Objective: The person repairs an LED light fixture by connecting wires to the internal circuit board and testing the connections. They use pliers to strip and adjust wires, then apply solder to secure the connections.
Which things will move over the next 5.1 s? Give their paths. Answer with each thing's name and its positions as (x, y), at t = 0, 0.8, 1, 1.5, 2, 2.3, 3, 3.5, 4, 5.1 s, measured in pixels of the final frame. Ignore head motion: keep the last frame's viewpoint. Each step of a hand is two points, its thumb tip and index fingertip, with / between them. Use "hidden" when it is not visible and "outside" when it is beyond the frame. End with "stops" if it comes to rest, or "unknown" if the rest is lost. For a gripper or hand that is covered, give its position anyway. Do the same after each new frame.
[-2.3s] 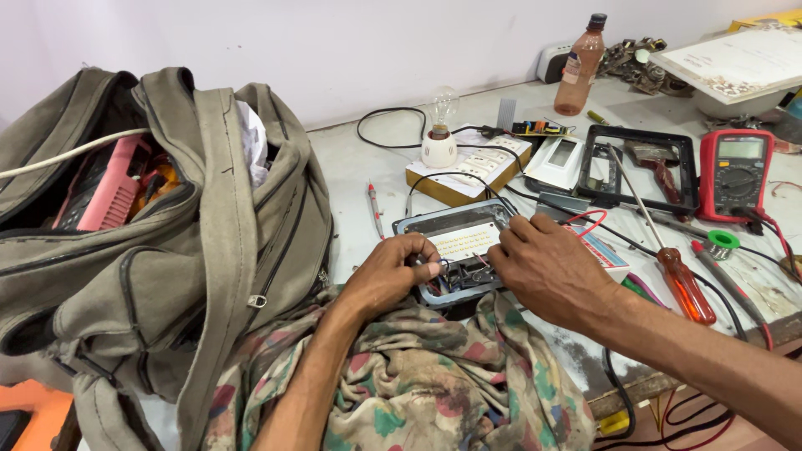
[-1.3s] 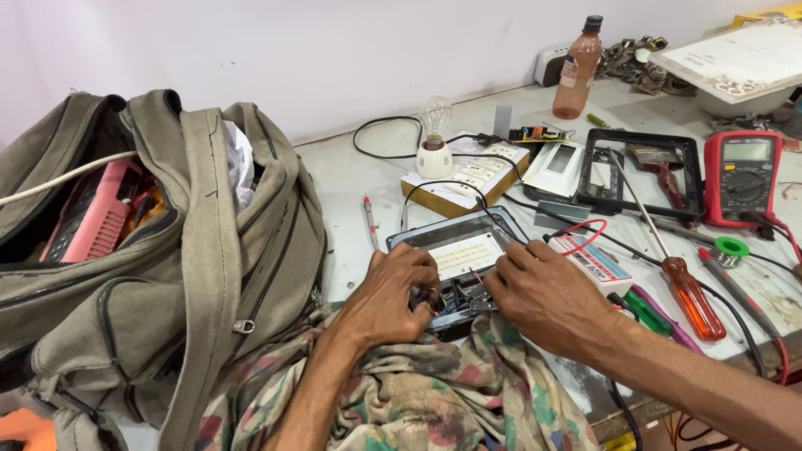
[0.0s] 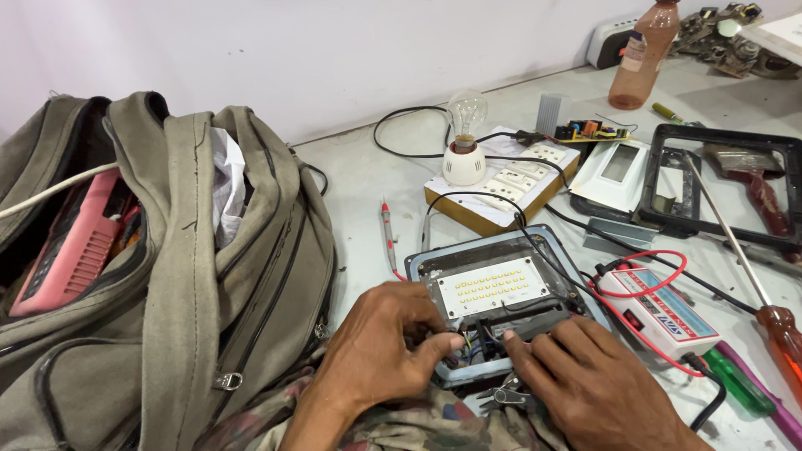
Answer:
black wire stripper pliers: (508, 396) (490, 339) (485, 336) (481, 339) (485, 335) (504, 299) (511, 366) (496, 386) (490, 382) (483, 389)
left hand: (456, 348)/(435, 335) (443, 354)/(428, 345) (444, 356)/(433, 350) (445, 362)/(437, 350) (442, 363)/(438, 351) (439, 359)/(436, 350) (466, 349)/(470, 343) (473, 373)/(481, 371) (476, 378)/(483, 374) (499, 407)/(437, 402)
right hand: (546, 391)/(514, 332) (533, 342)/(496, 286) (529, 341)/(496, 284) (521, 337)/(504, 297) (501, 328)/(532, 332) (532, 317)/(538, 296) (520, 397)/(520, 353) (496, 414)/(510, 362) (489, 411)/(502, 376) (493, 405)/(484, 403)

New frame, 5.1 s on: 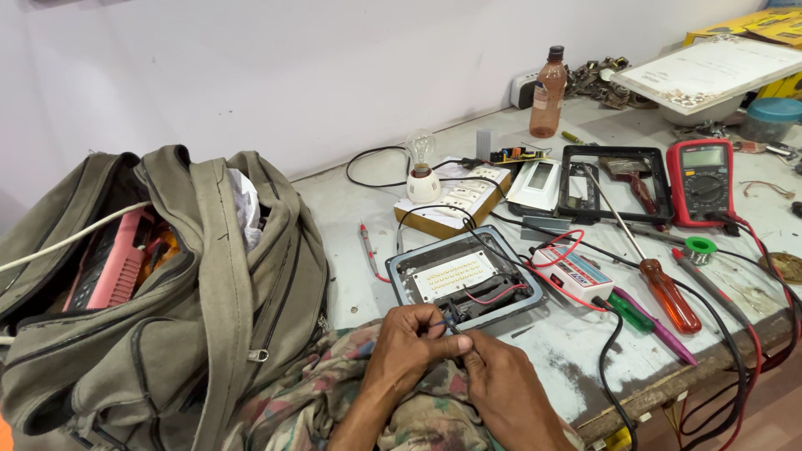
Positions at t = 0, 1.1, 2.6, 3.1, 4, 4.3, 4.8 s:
black wire stripper pliers: (456, 336) (485, 327) (462, 328) (506, 327) (489, 331) (481, 339) (461, 324)
left hand: (468, 343)/(424, 348) (458, 327)/(413, 348) (467, 335)/(421, 355) (467, 333)/(440, 329) (426, 318)/(418, 301) (423, 315)/(418, 311) (431, 310)/(436, 309)
right hand: (464, 344)/(459, 348) (487, 340)/(482, 329) (477, 341)/(471, 312) (493, 329)/(493, 308) (484, 336)/(483, 308) (480, 348)/(476, 315) (477, 352)/(472, 300)

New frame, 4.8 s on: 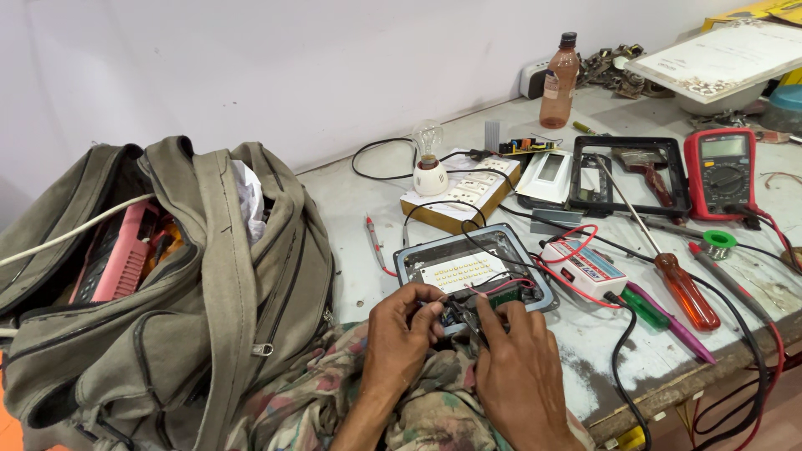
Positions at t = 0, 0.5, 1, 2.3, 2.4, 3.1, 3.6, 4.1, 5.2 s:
black wire stripper pliers: (471, 318) (460, 316) (459, 318) (460, 324) (465, 324) (516, 324) (523, 318) (493, 324) (442, 302)
left hand: (440, 304)/(445, 303) (443, 310)/(445, 305) (442, 310)/(445, 309) (470, 330)/(419, 332) (470, 329)/(416, 333) (444, 311)/(416, 291) (416, 314)/(419, 302) (432, 303)/(435, 290) (427, 303)/(431, 292)
right hand: (488, 347)/(482, 294) (475, 338)/(471, 290) (473, 338)/(466, 297) (465, 339)/(456, 311) (467, 341)/(460, 312) (500, 327)/(494, 308) (502, 325)/(489, 310) (487, 337)/(480, 302) (468, 310)/(469, 306)

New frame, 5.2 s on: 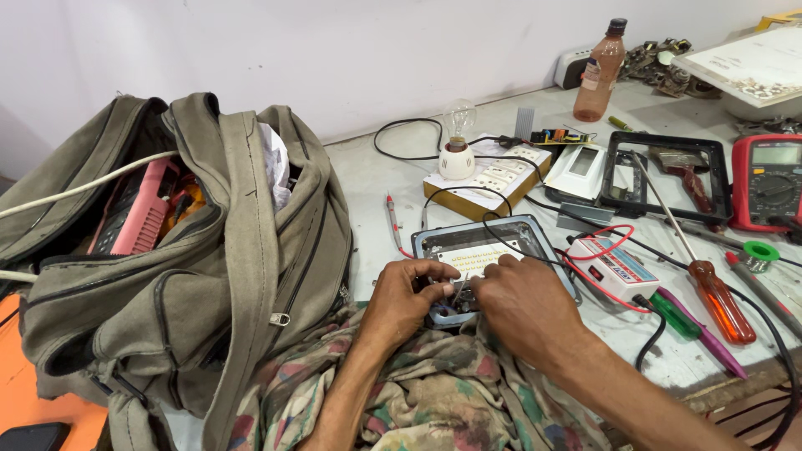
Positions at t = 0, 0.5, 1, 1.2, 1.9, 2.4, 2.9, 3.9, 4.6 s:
black wire stripper pliers: (466, 291) (461, 297) (462, 291) (456, 293) (455, 294) (562, 264) (553, 312) (570, 311) (564, 322)
camouflage-patterned cloth: (414, 386) (414, 386) (414, 386) (414, 386) (414, 386) (414, 386) (414, 386) (414, 386) (347, 393)
left hand: (451, 290)/(455, 279) (441, 278)/(443, 266) (431, 285)/(426, 278) (433, 284)/(429, 277) (437, 283)/(434, 277) (399, 273)/(400, 250) (425, 287)/(423, 281) (436, 292)/(410, 283) outside/(358, 447)
right hand: (493, 301)/(494, 297) (491, 295)/(500, 296) (489, 286)/(489, 286) (482, 286)/(483, 283) (478, 279)/(486, 279) (571, 278)/(581, 261) (553, 323)/(549, 287) (568, 326)/(571, 287) (583, 333)/(571, 294)

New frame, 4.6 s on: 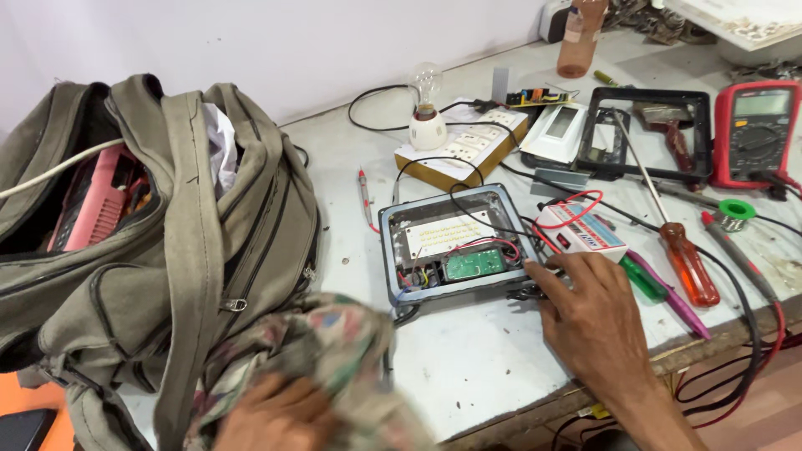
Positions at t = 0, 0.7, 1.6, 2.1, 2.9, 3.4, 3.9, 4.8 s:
LED floodlight housing: (456, 243) (451, 239) (447, 206) stops
black wire stripper pliers: (529, 292) (501, 305) stops
left hand: (327, 431)/(324, 420) (382, 225)/(366, 238) (385, 221)/(360, 189) (421, 278)/(404, 200) (412, 249)/(404, 233) (400, 222)/(395, 214) (396, 217)/(392, 208) (400, 222)/(395, 210)
right hand: (543, 302)/(530, 263) (517, 244)/(525, 221) (503, 174)/(515, 153) (500, 174)/(510, 153) (501, 174)/(510, 151) (501, 177)/(509, 152) (482, 180)/(487, 161) (432, 259)/(423, 251)

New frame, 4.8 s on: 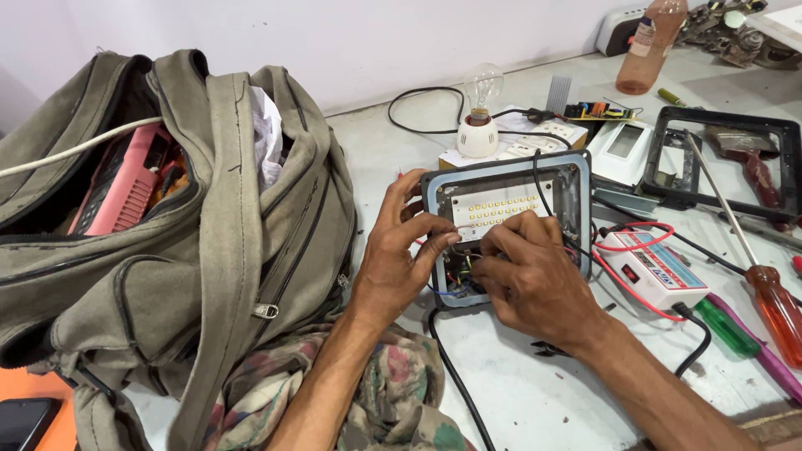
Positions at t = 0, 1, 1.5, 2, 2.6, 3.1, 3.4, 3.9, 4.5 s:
left hand: (458, 241)/(452, 227) (458, 245)/(453, 227) (450, 246)/(457, 232) (472, 301)/(463, 260) (458, 292)/(463, 269) (455, 288)/(464, 271) (457, 287)/(465, 271) (457, 287)/(464, 271) (448, 281)/(471, 244)
right hand: (487, 284)/(478, 275) (500, 258)/(492, 250) (508, 246)/(504, 240) (509, 252)/(505, 243) (518, 244)/(515, 237) (525, 239)/(522, 230) (522, 246)/(515, 237) (514, 261)/(502, 248) (532, 230)/(527, 222)

